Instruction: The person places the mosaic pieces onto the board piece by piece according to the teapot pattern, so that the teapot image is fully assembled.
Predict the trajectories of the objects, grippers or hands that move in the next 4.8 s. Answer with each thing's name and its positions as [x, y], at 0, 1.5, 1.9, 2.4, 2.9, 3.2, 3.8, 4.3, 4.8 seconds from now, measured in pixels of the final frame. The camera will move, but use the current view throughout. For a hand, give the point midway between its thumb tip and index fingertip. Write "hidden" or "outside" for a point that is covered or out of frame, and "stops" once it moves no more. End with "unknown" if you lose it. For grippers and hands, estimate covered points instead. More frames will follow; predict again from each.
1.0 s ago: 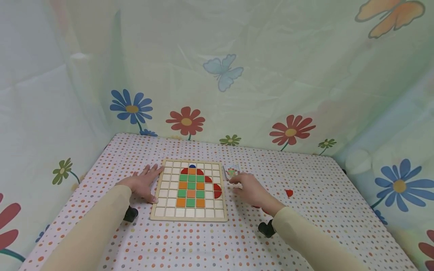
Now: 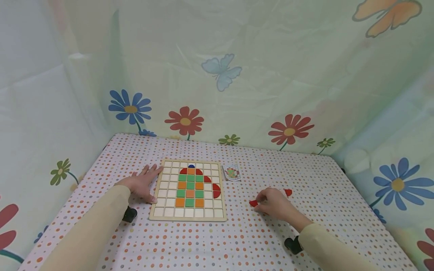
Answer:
red quarter-circle mosaic piece: [254, 203] hidden [248, 199] [247, 203] [247, 203] [244, 201] [220, 200] [208, 203] [208, 203]
right hand: [265, 206] [261, 202] [254, 206] [255, 206] [255, 205] [252, 204] [228, 203] [217, 205] [216, 205]

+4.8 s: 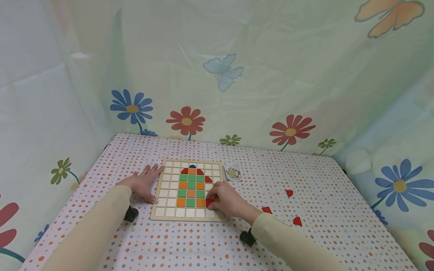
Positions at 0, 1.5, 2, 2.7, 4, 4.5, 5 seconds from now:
red quarter-circle mosaic piece: [267, 210] [267, 210] [267, 210] [264, 208] [259, 206] [234, 193] [206, 185]
right hand: [218, 205] [236, 191] [269, 197] [275, 212] [267, 208] [243, 194] [215, 185]

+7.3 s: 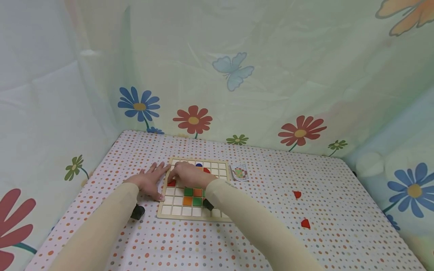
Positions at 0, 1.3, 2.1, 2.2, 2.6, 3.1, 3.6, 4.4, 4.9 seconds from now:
red quarter-circle mosaic piece: [297, 194] [297, 194] [297, 194] [297, 194] [298, 194] [296, 194] [294, 193] [250, 181] [218, 177]
right hand: [180, 180] [252, 165] [307, 189] [309, 191] [310, 195] [306, 195] [303, 193] [259, 182] [228, 177]

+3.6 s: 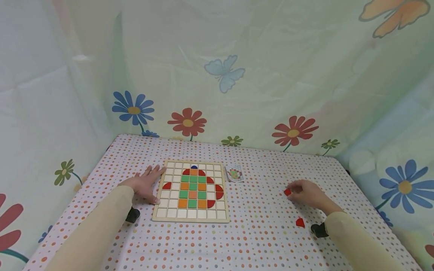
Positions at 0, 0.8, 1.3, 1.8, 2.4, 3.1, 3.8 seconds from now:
red quarter-circle mosaic piece: [288, 192] [244, 181] [213, 178] [194, 179] [180, 185] [175, 186] [175, 186]
right hand: [298, 192] [254, 182] [222, 179] [202, 180] [188, 186] [183, 186] [190, 182]

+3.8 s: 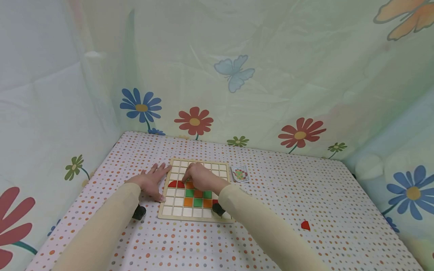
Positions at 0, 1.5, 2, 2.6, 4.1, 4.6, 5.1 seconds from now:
red quarter-circle mosaic piece: [305, 225] [305, 225] [305, 225] [306, 224] [295, 220] [276, 205] [248, 193]
right hand: [195, 181] [272, 186] [310, 212] [316, 225] [305, 222] [287, 210] [259, 198]

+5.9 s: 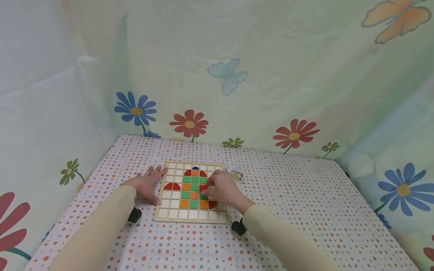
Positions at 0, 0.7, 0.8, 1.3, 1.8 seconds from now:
red quarter-circle mosaic piece: [203, 188] [177, 192] stops
right hand: [213, 192] [188, 197] stops

